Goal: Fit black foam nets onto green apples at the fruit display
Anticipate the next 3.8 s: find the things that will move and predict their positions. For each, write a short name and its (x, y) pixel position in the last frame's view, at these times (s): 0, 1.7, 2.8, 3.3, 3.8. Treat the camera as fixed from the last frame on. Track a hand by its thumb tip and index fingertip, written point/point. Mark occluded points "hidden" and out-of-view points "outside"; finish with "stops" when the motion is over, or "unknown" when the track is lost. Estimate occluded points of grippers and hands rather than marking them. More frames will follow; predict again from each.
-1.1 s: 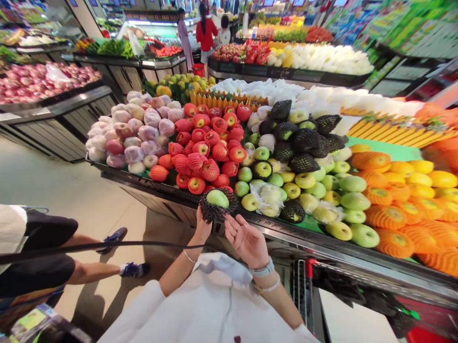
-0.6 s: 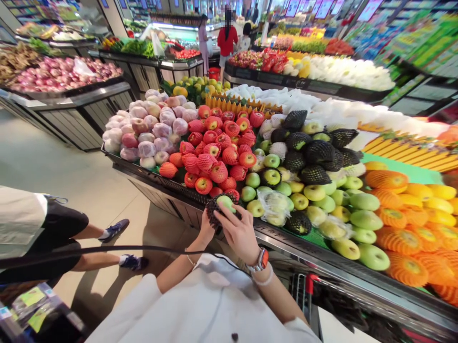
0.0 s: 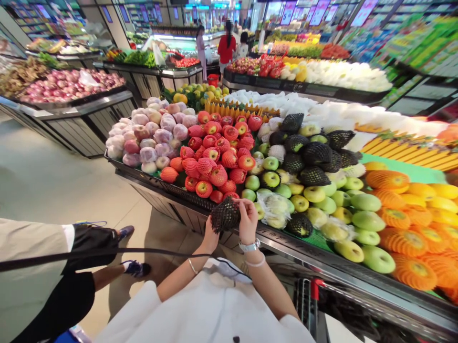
green apple: (225, 215) (250, 224) (251, 227) (252, 233) (247, 234)
black foam net: (225, 215) (251, 226) (251, 229) (252, 235) (247, 236)
right hand: (242, 203)/(236, 201) (262, 217)/(253, 216) (263, 222)/(254, 219) (258, 227)/(254, 221) (255, 229)/(251, 223)

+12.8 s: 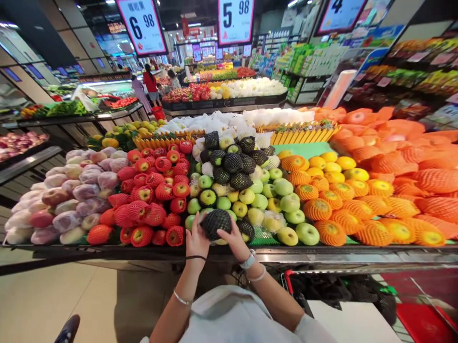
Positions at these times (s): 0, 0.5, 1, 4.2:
green apple: (215, 224) (219, 136) (212, 143) (215, 148)
black foam net: (215, 224) (219, 136) (212, 143) (215, 148)
left hand: (184, 226)/(196, 214) (156, 279)/(160, 268) (143, 297)/(147, 287) (153, 269)/(158, 267)
right hand: (216, 232)/(222, 210) (214, 145)/(223, 131) (211, 145)/(219, 135) (359, 305)/(376, 298)

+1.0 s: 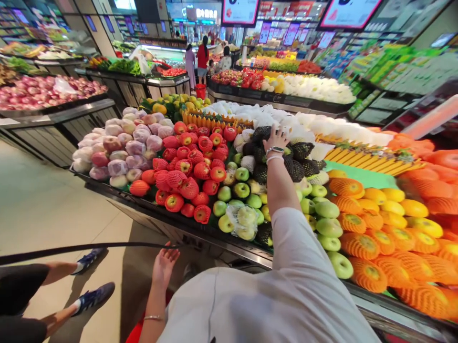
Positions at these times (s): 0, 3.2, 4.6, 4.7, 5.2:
black foam net: hidden outside (197, 225) (198, 230) (204, 234)
left hand: (165, 250)/(169, 244) (175, 231)/(178, 231) (185, 223)/(184, 222) (184, 224)/(188, 222) (182, 225)/(185, 225)
right hand: (264, 137)/(277, 129) outside (214, 237)/(207, 240) (212, 237)/(205, 242) (207, 243)/(206, 233)

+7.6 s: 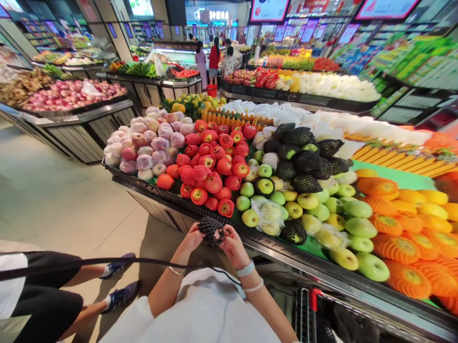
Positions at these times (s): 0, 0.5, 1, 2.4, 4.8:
black foam net: (212, 230) (213, 228) (217, 226) (216, 231) (242, 218)
green apple: (359, 209) (359, 209) (359, 209) (359, 209) (343, 206)
left hand: (204, 231)/(204, 229) (207, 218)/(212, 214) (209, 222)/(214, 223) (211, 223)/(212, 218) (240, 226)/(232, 213)
right hand: (221, 238)/(224, 229) (228, 227)/(220, 222) (231, 226)/(231, 218) (232, 231)/(228, 231) (339, 211)/(343, 197)

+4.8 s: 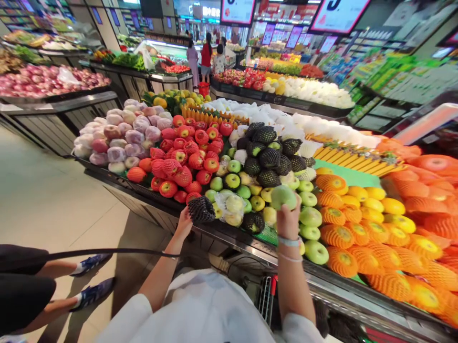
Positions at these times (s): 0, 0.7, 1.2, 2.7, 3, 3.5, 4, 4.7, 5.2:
black foam net: (201, 210) (194, 208) (189, 209) (189, 212) (186, 214) (187, 219) (187, 210) (187, 208) (189, 212)
green apple: (283, 197) (201, 205) (192, 205) (186, 208) (182, 213) (187, 219) (187, 209) (181, 208) (184, 211)
left hand: (197, 216)/(194, 205) (192, 219)/(196, 205) (190, 218)/(191, 198) (191, 212)/(187, 204) (190, 214)/(188, 207) (186, 214)/(189, 212) (180, 211)/(186, 209) (180, 211)/(179, 203) (186, 213)/(187, 207)
right hand: (280, 202)/(287, 190) (204, 212)/(210, 197) (197, 211)/(205, 198) (205, 208)/(202, 193) (195, 218)/(174, 209) (184, 204)/(181, 208) (199, 205)/(200, 200) (204, 206)/(204, 204) (198, 208)/(196, 193)

